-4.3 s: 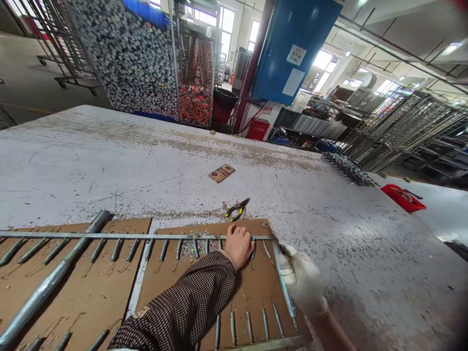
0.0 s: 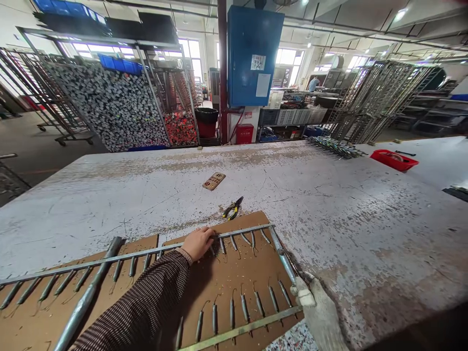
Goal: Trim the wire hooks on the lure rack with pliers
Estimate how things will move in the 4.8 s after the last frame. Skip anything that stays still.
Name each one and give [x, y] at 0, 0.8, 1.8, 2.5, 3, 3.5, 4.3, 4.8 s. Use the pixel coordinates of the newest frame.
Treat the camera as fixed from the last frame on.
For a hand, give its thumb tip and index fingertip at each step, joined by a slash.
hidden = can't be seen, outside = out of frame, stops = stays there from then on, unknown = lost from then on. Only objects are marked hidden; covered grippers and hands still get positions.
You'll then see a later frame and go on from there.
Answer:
metal pliers: [298, 269] [266, 265] [259, 265] [259, 265] [259, 264] [267, 262] [275, 256] [274, 257]
metal rack with wire hooks: [152, 290] [145, 287] [148, 284] stops
left hand: [212, 239]/[215, 237] [220, 231]/[220, 231] [242, 231]/[242, 216] [247, 225]/[245, 213] [246, 224]/[246, 213] [239, 223]/[241, 213] [259, 225]/[256, 215] [259, 225]/[257, 212]
right hand: [302, 277]/[296, 277] [278, 275]/[274, 269] [271, 273]/[268, 271] [271, 276]/[267, 268] [274, 274]/[268, 267] [278, 272]/[275, 264] [284, 265]/[282, 261] [283, 268]/[282, 264]

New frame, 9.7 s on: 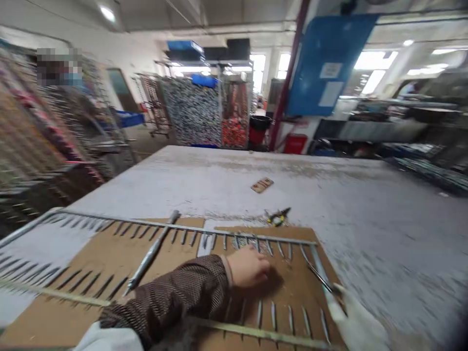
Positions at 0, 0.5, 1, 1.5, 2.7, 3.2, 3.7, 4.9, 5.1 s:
metal pliers: [320, 279] [320, 280] [325, 282] [341, 274] [336, 258] [322, 253] [332, 247] [329, 253] [319, 247]
metal rack with wire hooks: [168, 268] [187, 258] [201, 253] [206, 251] stops
left hand: [266, 283]/[264, 278] [278, 250]/[283, 250] [288, 252]/[296, 252] [301, 251]/[295, 248] [300, 247]/[296, 250] stops
right hand: [332, 294]/[331, 290] [332, 295]/[329, 289] [335, 293]/[332, 291] [350, 285]/[347, 285] [337, 267]/[334, 253] [334, 268]/[326, 252] [339, 264]/[332, 247] [337, 265]/[327, 249] [334, 267]/[324, 249]

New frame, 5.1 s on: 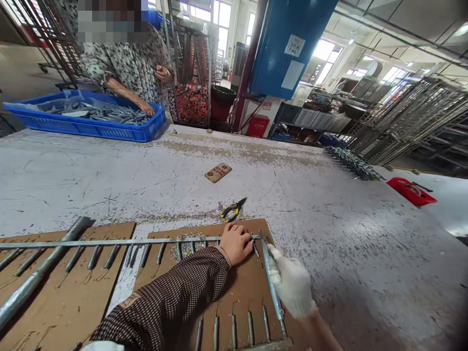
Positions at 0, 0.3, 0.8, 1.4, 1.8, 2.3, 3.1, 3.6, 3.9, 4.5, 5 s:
metal pliers: [268, 246] [271, 249] [272, 246] [269, 249] [274, 244] [266, 245] [278, 248] [265, 246] [265, 243] [263, 243] [277, 244]
metal rack with wire hooks: [128, 279] [130, 273] [136, 262] [128, 275] [127, 277] [127, 280] stops

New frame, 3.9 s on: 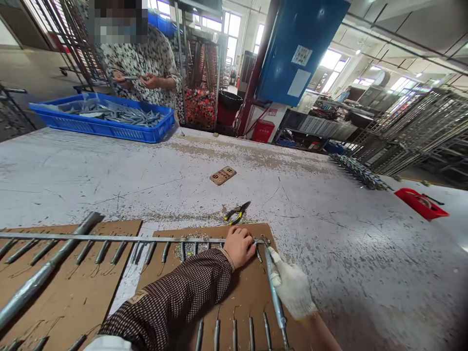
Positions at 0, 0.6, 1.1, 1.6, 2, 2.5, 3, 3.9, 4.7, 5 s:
metal pliers: [268, 247] [266, 247] [281, 249] [267, 253] [266, 251] [265, 249] [283, 248] [278, 252] [268, 249] [284, 260]

